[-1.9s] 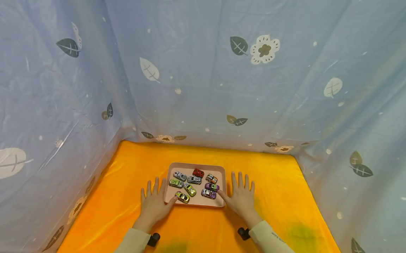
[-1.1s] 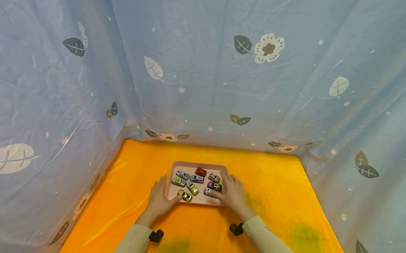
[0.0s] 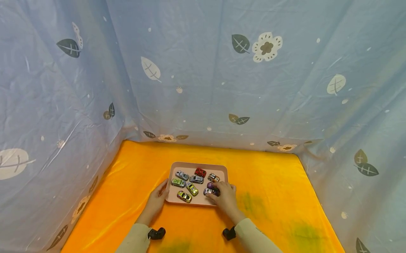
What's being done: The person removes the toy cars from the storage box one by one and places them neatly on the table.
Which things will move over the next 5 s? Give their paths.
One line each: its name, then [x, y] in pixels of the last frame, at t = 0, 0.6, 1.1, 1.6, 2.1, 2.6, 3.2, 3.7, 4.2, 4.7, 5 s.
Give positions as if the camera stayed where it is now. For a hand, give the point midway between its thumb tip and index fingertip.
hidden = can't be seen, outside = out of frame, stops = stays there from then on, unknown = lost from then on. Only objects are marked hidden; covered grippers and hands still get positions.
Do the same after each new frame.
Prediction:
purple and white toy car: [210, 192] [210, 192] [210, 193] [213, 188] [231, 175] [246, 176] [244, 175] stops
right hand: [210, 191] [209, 194] [209, 194] [212, 191] [230, 177] [246, 175] [243, 175] [244, 175] [244, 175] [230, 174] [219, 179]

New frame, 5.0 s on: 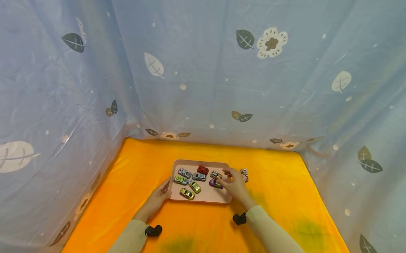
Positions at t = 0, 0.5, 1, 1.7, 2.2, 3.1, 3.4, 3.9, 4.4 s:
purple and green toy car: [216, 184] [216, 184] [216, 182] [216, 183] [222, 177] [246, 172] [253, 171] stops
right hand: [221, 177] [215, 181] [214, 184] [214, 186] [221, 178] [245, 171] [253, 169] [255, 172] [254, 172]

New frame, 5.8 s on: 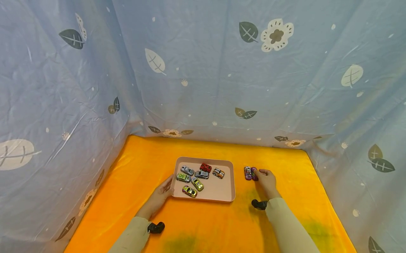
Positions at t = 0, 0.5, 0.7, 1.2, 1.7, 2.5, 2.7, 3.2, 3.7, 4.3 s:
right hand: [259, 172] [260, 170] [260, 167] [245, 165] [231, 165] [219, 168] [218, 169] [217, 171] stops

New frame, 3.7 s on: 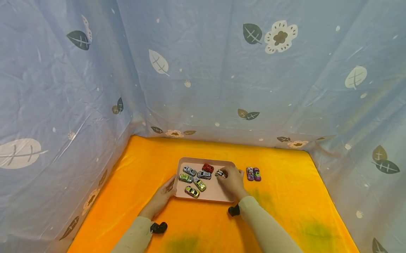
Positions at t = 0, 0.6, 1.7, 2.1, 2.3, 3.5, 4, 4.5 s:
white and orange toy car: [221, 173] [221, 173] [235, 171] [246, 170] [254, 170] [265, 173] stops
right hand: [219, 175] [219, 174] [235, 171] [246, 170] [254, 170] [268, 172] stops

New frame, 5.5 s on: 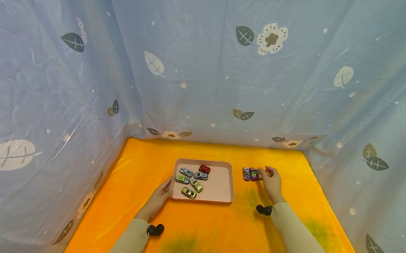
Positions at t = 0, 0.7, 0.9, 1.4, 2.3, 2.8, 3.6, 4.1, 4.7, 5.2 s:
red toy car: [204, 169] [204, 169] [204, 169] [204, 169] [203, 168] [203, 168] [203, 168] [205, 170] [218, 163] [249, 162]
right hand: [265, 168] [239, 162] [231, 161] [216, 162] [207, 167] [206, 169] [206, 171] [207, 171] [220, 164] [252, 163]

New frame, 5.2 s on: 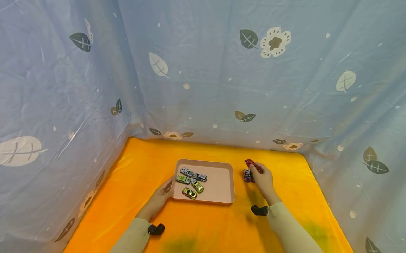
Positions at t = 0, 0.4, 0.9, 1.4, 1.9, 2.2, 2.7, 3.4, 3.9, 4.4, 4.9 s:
red toy car: [250, 163] [266, 168] [269, 174] stops
right hand: [253, 164] [271, 169] [274, 175] [272, 175] [271, 176] [272, 175] [272, 175] [274, 175] [273, 174] [248, 167] [225, 168]

